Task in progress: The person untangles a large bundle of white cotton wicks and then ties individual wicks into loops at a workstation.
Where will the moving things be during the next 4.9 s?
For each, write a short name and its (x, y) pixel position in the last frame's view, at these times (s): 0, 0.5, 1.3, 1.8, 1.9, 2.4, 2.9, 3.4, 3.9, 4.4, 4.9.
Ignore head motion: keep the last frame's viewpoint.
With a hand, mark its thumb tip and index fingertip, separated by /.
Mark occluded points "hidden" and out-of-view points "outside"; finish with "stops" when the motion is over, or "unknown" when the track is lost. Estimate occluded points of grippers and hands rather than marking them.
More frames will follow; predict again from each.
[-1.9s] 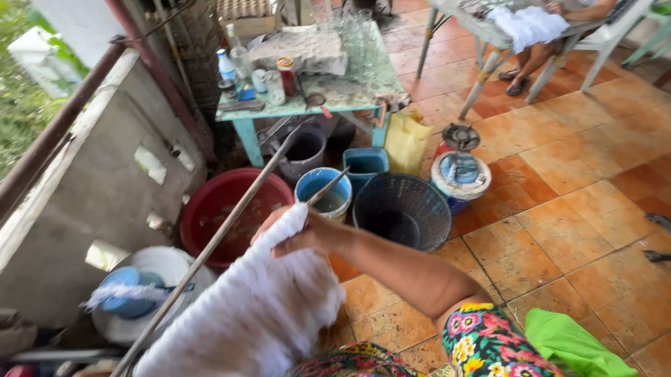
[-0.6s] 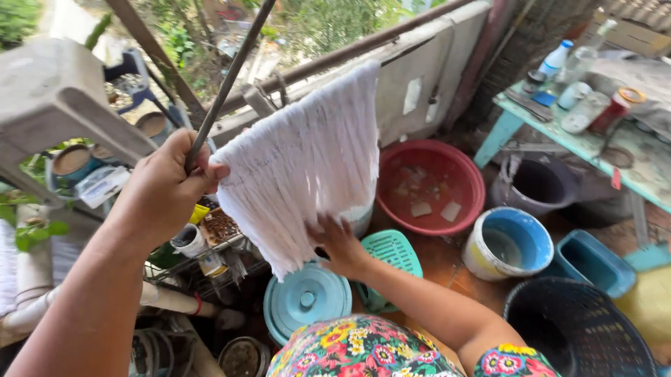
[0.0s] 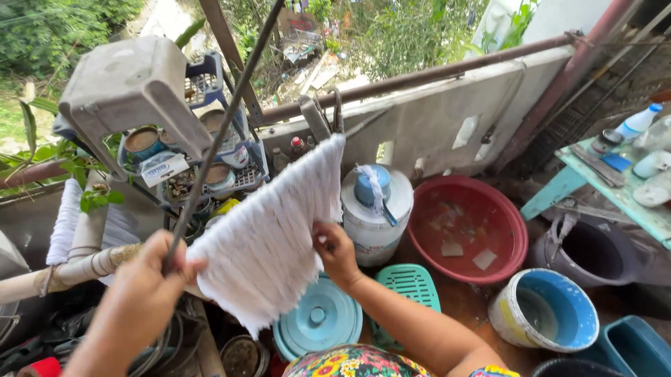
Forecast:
rod draped with white wicks: (273, 236) (295, 288) (250, 303) (232, 301) (230, 297) (235, 291) (245, 297) (249, 285) (201, 248) (195, 227) (218, 234)
bare metal rod: (225, 131) (244, 222) (246, 253) (244, 246) (233, 241) (257, 235) (250, 241) (240, 230) (177, 160) (132, 135) (139, 133)
left hand: (200, 265)/(176, 275) (233, 332)/(210, 351) (200, 348)/(179, 354) (194, 335)/(175, 341) (190, 336)/(171, 341) (186, 323)/(166, 332) (182, 324)/(171, 332) (195, 316)/(174, 322) (129, 289)/(115, 291) (112, 260)/(98, 262) (123, 263)/(105, 268)
right hand: (316, 240)/(314, 231) (331, 304)/(332, 299) (313, 217)/(282, 237) (275, 240)/(246, 264) (250, 280)/(238, 268) (248, 277)/(237, 260) (270, 269)/(255, 215) (273, 282)/(268, 255) (314, 231)/(305, 229) (263, 234)/(261, 232) (279, 256)/(286, 248)

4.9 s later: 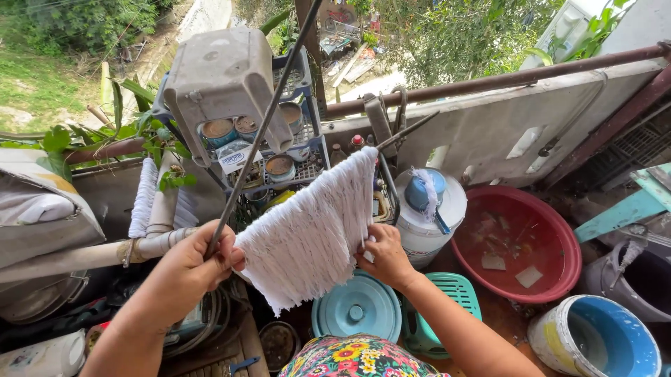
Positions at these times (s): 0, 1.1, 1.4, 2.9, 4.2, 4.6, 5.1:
rod draped with white wicks: (309, 230) (353, 226) (419, 201) (590, 219) (565, 212) (573, 215) (589, 210)
bare metal rod: (262, 128) (302, 137) (342, 131) (518, 145) (500, 144) (518, 149) (522, 141)
left hand: (237, 253)/(225, 256) (271, 249)/(277, 242) (330, 195)/(330, 194) (518, 181)/(515, 174) (497, 180)/(502, 174) (506, 189)/(512, 185) (528, 171)/(529, 165)
right hand: (355, 256)/(362, 250) (395, 258)/(394, 258) (456, 258)/(453, 255) (494, 315)/(493, 306) (473, 307)/(480, 310) (493, 242)/(491, 251) (444, 298)/(442, 298)

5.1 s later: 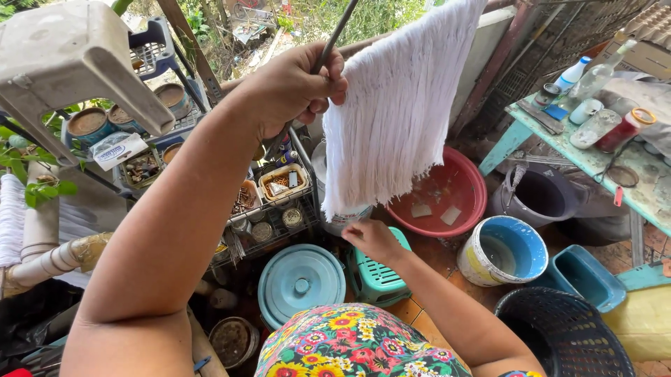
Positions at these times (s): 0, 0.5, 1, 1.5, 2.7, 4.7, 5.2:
rod draped with white wicks: (393, 110) (360, 134) (279, 178) (264, 170) (197, 313) hidden hidden
bare metal rod: (325, 58) (277, 74) (180, 88) (141, 87) (176, 232) hidden hidden
left hand: (344, 87)/(335, 78) (284, 113)/(283, 107) (183, 138)/(193, 142) (155, 136)/(165, 139) (152, 324)/(158, 320) outside outside
right hand: (345, 236)/(344, 237) (372, 283)/(369, 278) (355, 202)/(353, 189) (345, 201)/(345, 202) (234, 276)/(227, 264) unknown

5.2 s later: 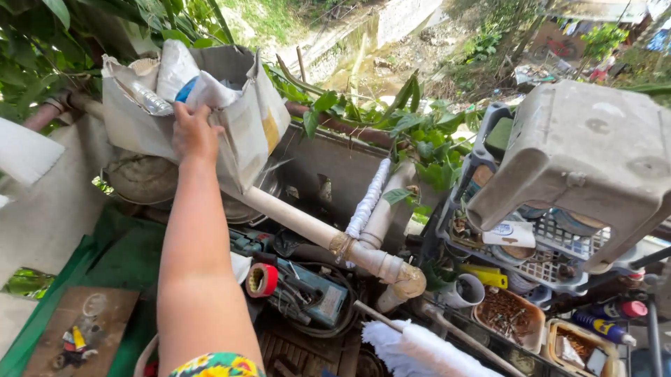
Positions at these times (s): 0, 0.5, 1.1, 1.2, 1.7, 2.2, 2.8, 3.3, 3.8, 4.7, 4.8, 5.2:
rod draped with white wicks: hidden (442, 366) outside outside (293, 233) (316, 147) (330, 207) (341, 199) (354, 191) (365, 189) stops
bare metal rod: hidden (485, 342) (514, 352) (543, 315) outside outside outside outside outside outside outside outside
worn cardboard box with bags: (194, 113) (200, 130) (200, 130) (200, 130) (200, 130) (200, 130) (200, 130) (200, 130) (200, 130) (200, 130) (200, 130) hidden
left hand: (221, 130)/(210, 118) (266, 165)/(260, 152) outside outside (212, 326)/(207, 373) (305, 179)/(300, 152) (329, 245)/(323, 227) (334, 236)/(335, 221) (345, 214)/(342, 200) (369, 227)/(370, 221) (425, 275)/(428, 269) outside

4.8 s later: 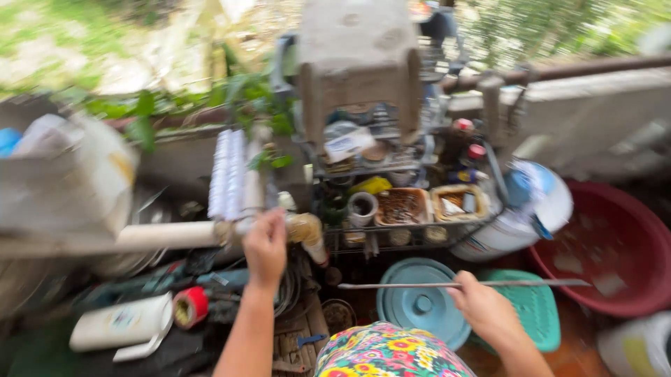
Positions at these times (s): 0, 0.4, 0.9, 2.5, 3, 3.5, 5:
bare metal rod: (463, 284) (462, 267) outside hidden hidden outside hidden
small tangled bundle of white wicks: (532, 192) (532, 192) (532, 192) (532, 192) (530, 181) (578, 194) outside
left hand: (280, 220)/(282, 212) (417, 289)/(409, 289) outside (579, 237)/(576, 221) (592, 200)/(567, 191) (640, 198)/(626, 194) unknown
right hand: (450, 294)/(463, 294) (498, 302)/(505, 275) outside unknown

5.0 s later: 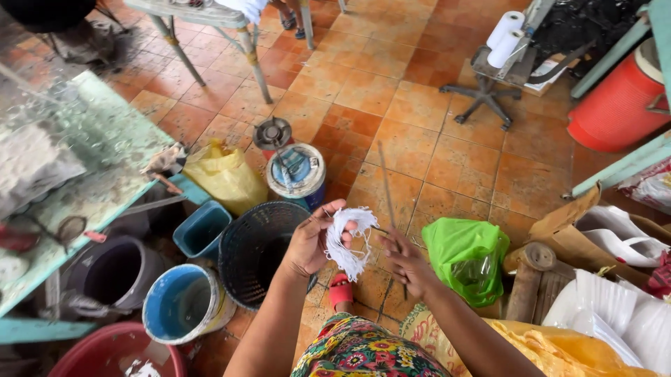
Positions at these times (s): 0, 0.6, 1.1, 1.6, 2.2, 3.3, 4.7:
bare metal rod: (392, 220) (398, 85) (428, 26) (433, 62) (363, 38) (262, 15) outside
small tangled bundle of white wicks: (347, 237) (336, 118) (360, 58) (345, 5) (301, 3) (251, 49) (125, 28)
left hand: (332, 221)/(343, 203) (322, 119)/(326, 121) (352, 60)/(354, 58) (332, 13)/(328, 4) (291, 3)/(284, 5) (239, 58)/(234, 61) (105, 33)/(102, 35)
right hand: (384, 252)/(390, 227) (387, 122)/(388, 122) (421, 56)/(421, 53) (427, 74)/(433, 74) (385, 44)/(384, 48) (286, 1)/(283, 8) outside

